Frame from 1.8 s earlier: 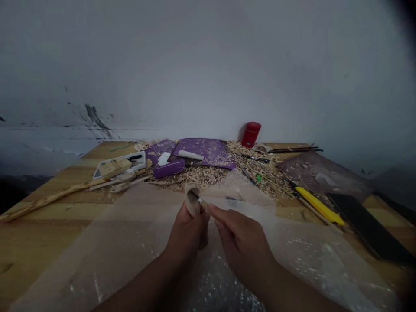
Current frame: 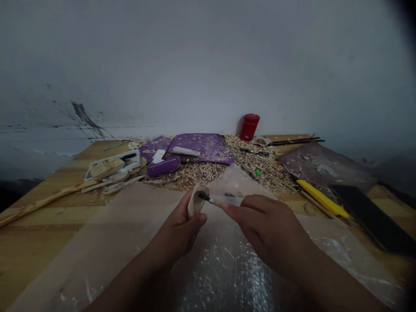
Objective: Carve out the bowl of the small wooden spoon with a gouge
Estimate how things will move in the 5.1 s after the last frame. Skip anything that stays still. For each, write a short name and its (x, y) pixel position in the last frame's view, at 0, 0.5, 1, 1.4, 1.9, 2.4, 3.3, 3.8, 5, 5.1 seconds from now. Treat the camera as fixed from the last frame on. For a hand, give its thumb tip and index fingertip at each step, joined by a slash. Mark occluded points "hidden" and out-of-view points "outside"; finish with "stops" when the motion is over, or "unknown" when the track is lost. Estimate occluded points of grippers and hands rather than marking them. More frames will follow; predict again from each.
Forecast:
small wooden spoon: (196, 201) (193, 203) (191, 199) (194, 203) (190, 200) (192, 201) (166, 176) (180, 191) (185, 198) (184, 199)
wooden-handled carving gouge: (218, 203) (213, 201) (214, 201) (213, 203) (214, 205) (209, 202) (218, 197) (209, 209) (201, 216) (200, 217)
left hand: (207, 212)/(204, 194) (208, 221)/(202, 211) (204, 214)/(199, 207) (208, 222)/(198, 218) (202, 221)/(194, 215) (203, 219)/(196, 217) (174, 185)/(170, 176) (193, 205)/(192, 205) (198, 207)/(192, 210) (197, 207)/(192, 210)
right hand: (238, 217)/(222, 208) (232, 212)/(218, 205) (232, 212)/(217, 204) (231, 215)/(217, 208) (235, 214)/(220, 209) (230, 217)/(214, 206) (230, 208)/(219, 197) (228, 226)/(213, 209) (223, 240)/(204, 222) (220, 240)/(203, 222)

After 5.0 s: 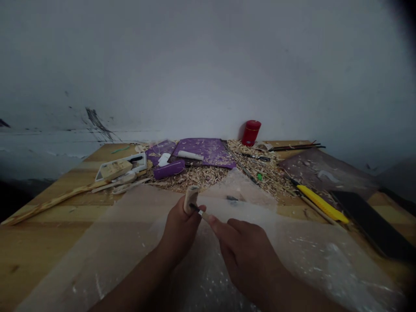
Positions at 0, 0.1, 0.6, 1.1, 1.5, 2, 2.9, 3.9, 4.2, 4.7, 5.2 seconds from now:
small wooden spoon: (190, 200) (190, 200) (185, 199) (185, 198) (191, 201) (198, 209) hidden (191, 201) (191, 200) (186, 198) (187, 197)
wooden-handled carving gouge: (205, 217) (205, 218) (199, 216) (204, 210) (208, 215) (215, 220) (199, 213) (208, 216) (208, 215) (202, 211) (210, 210)
left hand: (202, 209)/(197, 212) (202, 208)/(197, 211) (202, 205)/(194, 209) (203, 204)/(196, 209) (198, 210)/(198, 209) (200, 217)/(203, 218) unknown
right hand: (226, 239)/(209, 222) (224, 239)/(208, 222) (214, 238)/(204, 221) (220, 227)/(206, 211) (227, 233)/(210, 218) (235, 239)/(217, 228) (214, 234)/(201, 218) (230, 237)/(214, 218) (227, 237)/(212, 221) (217, 232)/(207, 216) (230, 230)/(214, 213)

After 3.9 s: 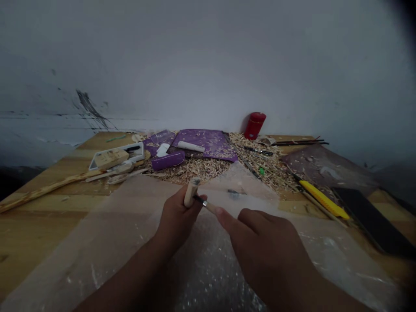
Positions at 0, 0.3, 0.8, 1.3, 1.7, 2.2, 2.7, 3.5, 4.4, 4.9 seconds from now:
small wooden spoon: (191, 192) (191, 191) (186, 189) (187, 188) (195, 191) (191, 188) (195, 192) (190, 191) (198, 198) (195, 194)
left hand: (202, 199)/(198, 201) (204, 200)/(198, 202) (209, 198)/(198, 204) (203, 196)/(195, 202) (205, 201)/(201, 203) (203, 199)/(197, 203) (205, 204)/(200, 207) (210, 200)/(199, 208) (205, 206)/(207, 206) (211, 206)/(206, 205)
right hand: (234, 230)/(217, 211) (230, 230)/(214, 213) (219, 225)/(208, 208) (234, 223)/(217, 205) (232, 227)/(217, 209) (230, 226)/(217, 208) (233, 228)/(218, 210) (227, 218)/(213, 204) (241, 236)/(220, 214) (229, 232)/(215, 212)

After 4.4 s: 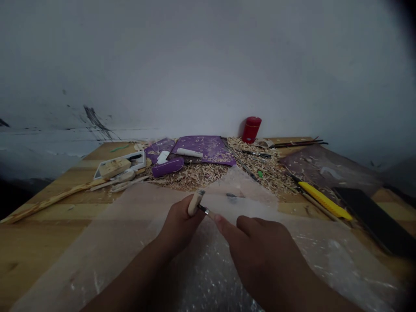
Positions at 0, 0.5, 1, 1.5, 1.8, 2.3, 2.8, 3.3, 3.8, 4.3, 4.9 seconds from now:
small wooden spoon: (195, 203) (193, 199) (184, 196) (188, 197) (190, 199) (189, 197) (184, 186) (175, 179) (190, 196) (192, 176) (191, 189)
wooden-handled carving gouge: (213, 216) (208, 213) (200, 210) (208, 211) (210, 214) (205, 209) (216, 198) (218, 195) (229, 184) (231, 179) (215, 197)
left hand: (203, 211)/(205, 210) (208, 210)/(203, 210) (205, 204)/(194, 208) (204, 206)/(198, 210) (207, 211)/(200, 216) (209, 205)/(199, 210) (195, 194)/(191, 192) (179, 187)/(175, 182) (198, 215)/(194, 223) (203, 187)/(198, 189) (204, 196)/(201, 192)
right hand: (236, 239)/(215, 217) (225, 236)/(211, 216) (216, 230)/(204, 214) (226, 228)/(209, 212) (231, 233)/(212, 218) (223, 228)/(207, 213) (223, 206)/(214, 193) (215, 198)/(214, 192) (226, 185)/(223, 181) (228, 186)/(225, 182) (221, 207)/(213, 192)

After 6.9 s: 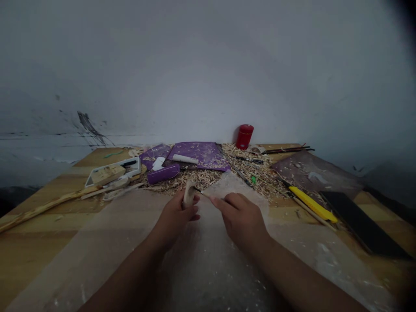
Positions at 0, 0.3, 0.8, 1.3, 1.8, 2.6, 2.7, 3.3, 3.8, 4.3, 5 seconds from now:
small wooden spoon: (188, 194) (188, 195) (173, 188) (185, 193) (185, 194) (184, 196) (183, 196) (188, 197) stops
wooden-handled carving gouge: (208, 198) (207, 197) (213, 197) (208, 204) (201, 207) (214, 202) (215, 205) (207, 205) (201, 213) (203, 210) (209, 208)
left hand: (200, 206)/(198, 197) (200, 206)/(198, 198) (176, 191)/(178, 187) (197, 203)/(192, 205) unknown
right hand: (218, 212)/(209, 205) (217, 214)/(207, 207) (225, 208)/(215, 198) (223, 214)/(213, 203) (219, 231)/(202, 210) (223, 213)/(216, 204) (222, 217)/(217, 208) (223, 224)/(213, 208) (221, 240)/(208, 218) (221, 233)/(209, 216) (223, 218)/(213, 212)

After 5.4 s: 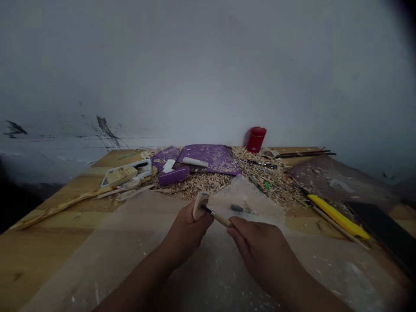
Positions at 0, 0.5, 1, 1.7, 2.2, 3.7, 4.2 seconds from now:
small wooden spoon: (200, 206) (200, 206) (199, 205) (194, 198) (192, 192) (191, 195) (197, 205)
wooden-handled carving gouge: (220, 218) (220, 218) (219, 219) (227, 207) (228, 206) (229, 205) (215, 220)
left hand: (215, 213)/(209, 215) (215, 220)/(208, 219) (214, 216)/(208, 217) (204, 210)/(197, 210) (200, 198)/(205, 193) (206, 203)/(205, 208) (210, 217)/(207, 215)
right hand: (231, 229)/(230, 235) (232, 228)/(228, 219) (237, 236)/(224, 219) (242, 220)/(230, 208) (240, 218)/(230, 204) (237, 212)/(229, 211) (237, 240)/(220, 224)

